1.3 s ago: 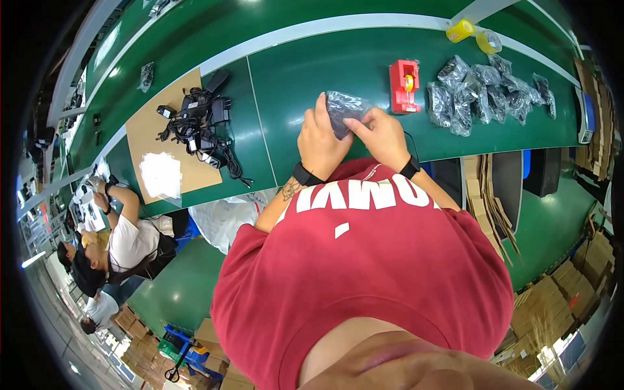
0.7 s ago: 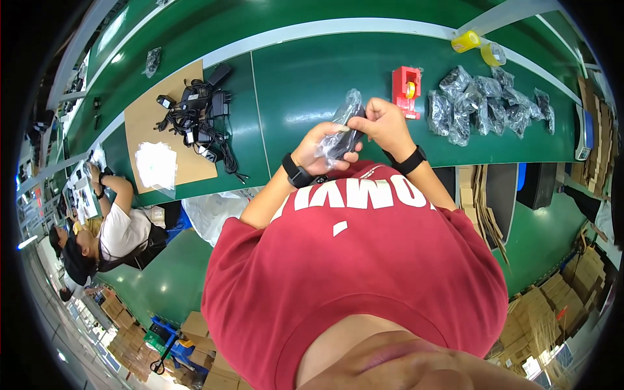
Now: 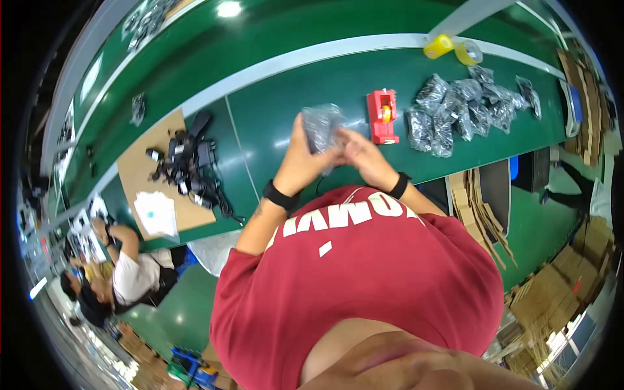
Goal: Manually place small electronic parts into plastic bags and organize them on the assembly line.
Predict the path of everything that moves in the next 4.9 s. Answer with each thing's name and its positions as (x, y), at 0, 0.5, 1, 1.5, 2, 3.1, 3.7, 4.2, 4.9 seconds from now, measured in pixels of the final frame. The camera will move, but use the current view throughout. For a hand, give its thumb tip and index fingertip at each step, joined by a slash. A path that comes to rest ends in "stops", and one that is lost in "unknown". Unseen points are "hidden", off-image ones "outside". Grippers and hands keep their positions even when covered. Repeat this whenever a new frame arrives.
black adapter in clear plastic bag: (323, 129) (472, 94) hidden hidden hidden hidden hidden hidden hidden
black adapter in clear plastic bag: (137, 108) (137, 108) (133, 115) (221, 137) (274, 215) (312, 230) (326, 211) (325, 207) (315, 205)
left hand: (337, 144)/(315, 111) (187, 104)/(186, 103) (144, 116)/(134, 117) (246, 145)/(243, 115) (270, 188)/(286, 170) (328, 224)/(317, 194) (336, 211)/(315, 179) (338, 202)/(309, 175) (332, 203)/(301, 177)
right hand: (344, 146)/(335, 132) (476, 92)/(463, 88) (342, 34)/(338, 37) (250, 123)/(260, 118) (292, 178)/(301, 180) (385, 138)/(384, 139) (388, 162)/(388, 169) (336, 201)/(339, 200) (332, 198)/(338, 184)

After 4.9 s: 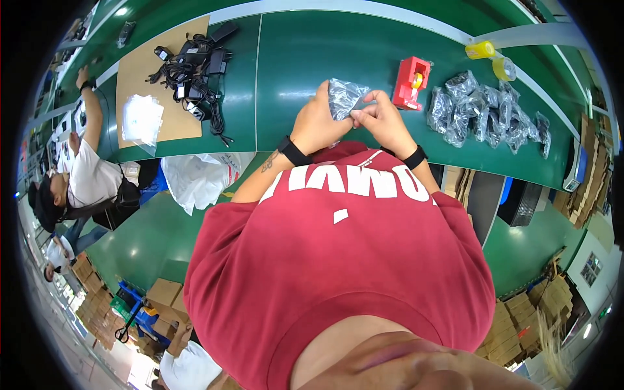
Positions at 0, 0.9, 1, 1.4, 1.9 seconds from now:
black adapter in clear plastic bag: (344, 98) (353, 111) (351, 115) (466, 124) hidden
left hand: (352, 117)/(326, 83) (346, 137)/(325, 96) (347, 145)/(326, 100) (289, 135)/(277, 115) (179, 122)/(185, 121)
right hand: (354, 112)/(364, 102) (351, 116)/(356, 103) (349, 121)/(351, 112) (481, 127)/(470, 121) (406, 96)/(407, 89)

